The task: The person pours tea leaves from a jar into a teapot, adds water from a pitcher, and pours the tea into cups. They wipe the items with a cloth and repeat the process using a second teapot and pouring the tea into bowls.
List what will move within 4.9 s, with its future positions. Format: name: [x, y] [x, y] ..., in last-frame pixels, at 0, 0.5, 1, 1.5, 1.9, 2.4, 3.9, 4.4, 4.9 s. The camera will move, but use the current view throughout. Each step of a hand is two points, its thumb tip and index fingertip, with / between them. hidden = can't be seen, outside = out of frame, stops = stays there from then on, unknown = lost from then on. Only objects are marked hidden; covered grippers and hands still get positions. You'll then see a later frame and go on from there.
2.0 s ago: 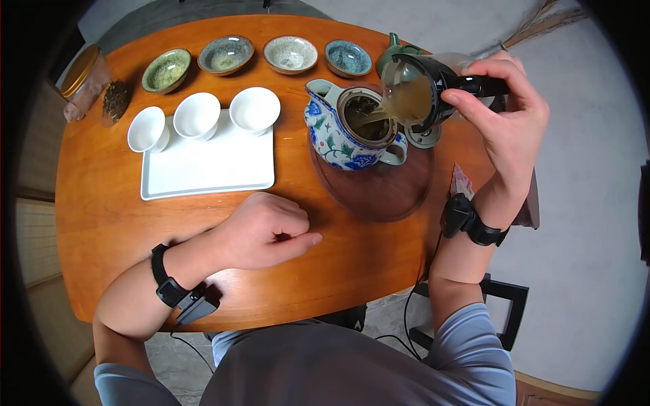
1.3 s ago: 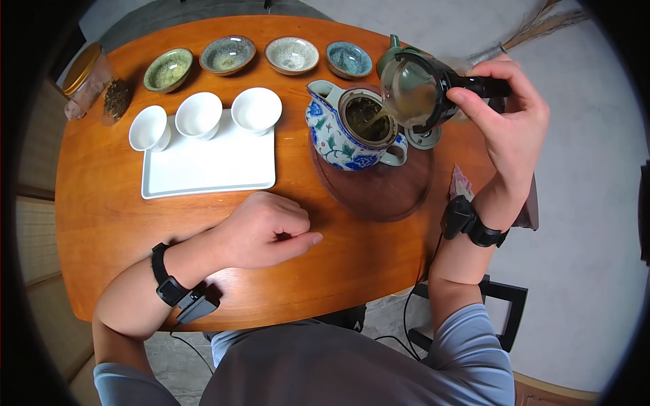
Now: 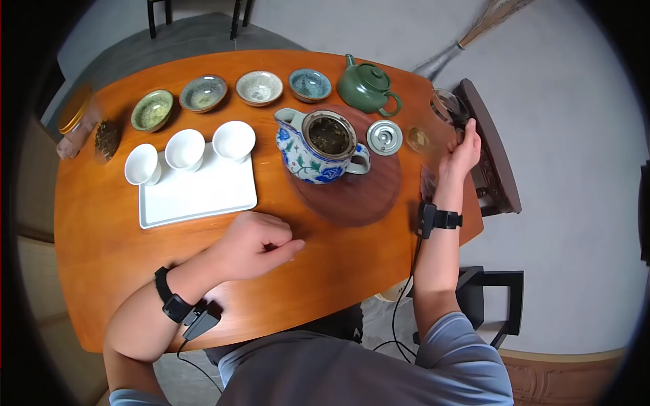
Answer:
blue floral teapot lid: [384, 137] [384, 137] [384, 137] [384, 137] [377, 131] [371, 128] [328, 131] stops
right hand: [473, 120]/[466, 129] [467, 125]/[459, 134] [480, 131]/[474, 130] [412, 112]/[394, 113] [398, 126]/[392, 113] [379, 140]/[389, 105] [337, 138]/[330, 126] [480, 311]/[483, 314] [492, 318]/[494, 334]

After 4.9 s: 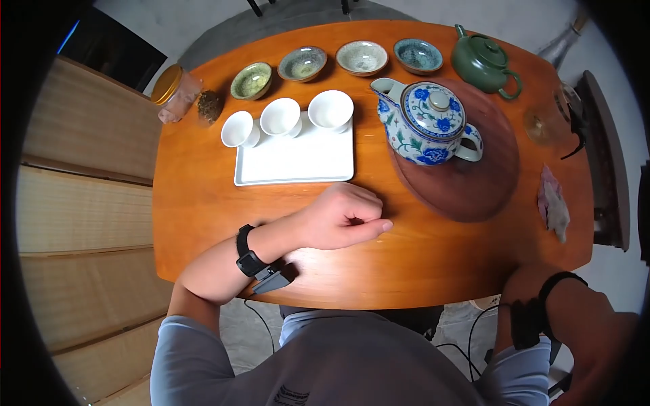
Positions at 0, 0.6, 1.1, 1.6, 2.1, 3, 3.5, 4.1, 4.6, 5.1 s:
blue floral teapot: [424, 124] [424, 124] [424, 124] [424, 124] [424, 122] [278, 46] [265, 50] stops
blue floral teapot lid: [433, 109] [433, 109] [433, 109] [433, 109] [435, 109] [259, 27] [247, 36] [243, 42] [245, 35] [246, 32]
left hand: [388, 226]/[353, 223] [425, 245]/[389, 240] [438, 247]/[403, 244] [436, 240]/[401, 241] [436, 241]/[403, 240] [431, 236]/[406, 241] [433, 234]/[408, 239] stops

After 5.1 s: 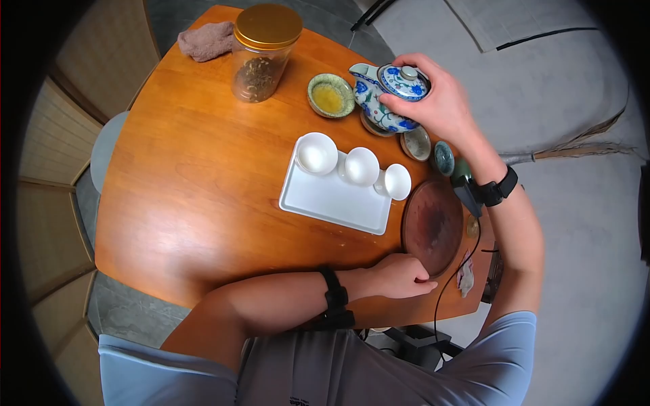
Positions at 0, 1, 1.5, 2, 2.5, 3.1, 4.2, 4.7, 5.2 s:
blue floral teapot: [392, 98] [434, 133] [433, 132] [438, 131] [436, 136] [454, 160] [467, 159] [459, 165] [470, 175]
blue floral teapot lid: [404, 80] [441, 119] [440, 119] [443, 119] [453, 123] [462, 148] [473, 148] [472, 154] [482, 165]
right hand: [387, 98]/[399, 68] [431, 134]/[440, 107] [430, 134]/[438, 106] [435, 136]/[442, 106] [435, 130]/[449, 112] [453, 160]/[463, 137] [464, 160]/[474, 137] [458, 161]/[471, 143] [468, 169]/[481, 156]

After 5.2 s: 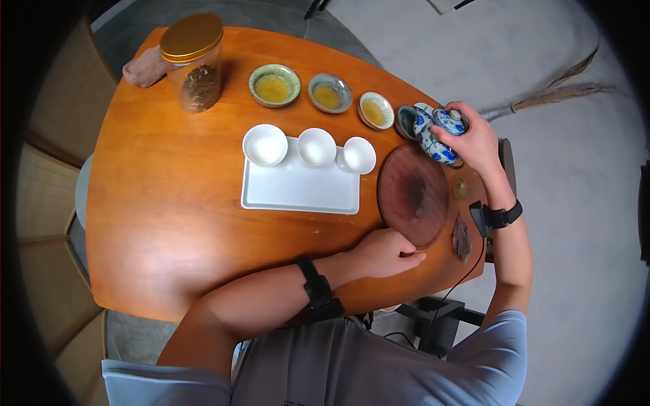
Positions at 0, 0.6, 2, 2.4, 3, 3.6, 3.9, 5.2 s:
blue floral teapot: [439, 134] [445, 137] [455, 126] [449, 135] [423, 113] [426, 93] [437, 89] [425, 120]
blue floral teapot lid: [450, 121] [449, 127] [458, 120] [456, 123] [422, 108] [416, 94] [426, 92] [423, 119]
right hand: [435, 128]/[448, 112] [442, 141]/[450, 119] [454, 135]/[459, 108] [446, 134]/[457, 113] [423, 123]/[421, 95] [429, 114]/[415, 85] [437, 113]/[424, 82] [424, 137]/[422, 107]

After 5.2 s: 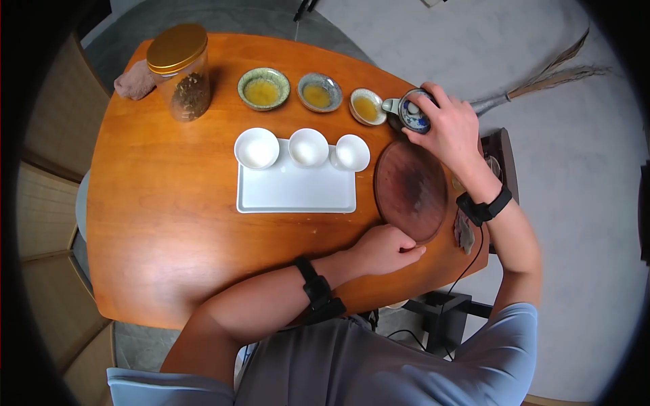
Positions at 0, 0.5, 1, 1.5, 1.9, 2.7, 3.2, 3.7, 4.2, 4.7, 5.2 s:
blue floral teapot: [416, 113] [432, 137] [418, 173] stops
blue floral teapot lid: [414, 112] [449, 129] [434, 170] stops
small pink and grey cloth: [463, 232] [463, 232] [463, 232] [463, 232] [463, 232] [463, 232] [463, 232] [463, 232] [450, 234] [427, 169] [434, 214]
right hand: [416, 130]/[412, 99] [434, 138]/[449, 114] [426, 189]/[432, 155] [443, 187]/[442, 150] [437, 181]/[440, 160] [444, 175]/[446, 163] [450, 177]/[447, 166] [476, 178]/[462, 180] [460, 226]/[460, 219] [437, 188]/[436, 168] [449, 229]/[447, 223]

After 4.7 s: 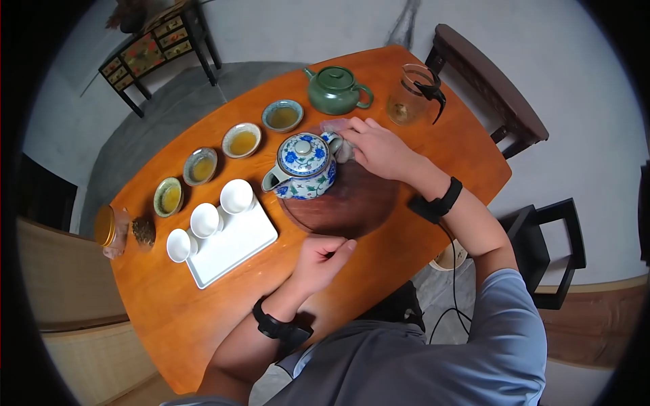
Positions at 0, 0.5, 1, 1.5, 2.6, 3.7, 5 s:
glass pitcher with black handle: [412, 94] [412, 94] [412, 94] [409, 94] [389, 105] stops
small pink and grey cloth: [339, 139] [377, 177] [418, 166] stops
green speckled bowl: [169, 197] [169, 197] [169, 197] [169, 197] hidden [166, 191] [372, 75]
left hand: [353, 242]/[332, 259] [354, 243]/[335, 260] [355, 243]/[336, 261] [355, 245]/[333, 261] [233, 186]/[239, 210] [179, 204]/[173, 176] [387, 93]/[374, 48]
right hand: [359, 150]/[341, 133] [399, 183]/[394, 178] [437, 133]/[443, 136] [444, 90]/[430, 94] [428, 91]/[411, 90] stops

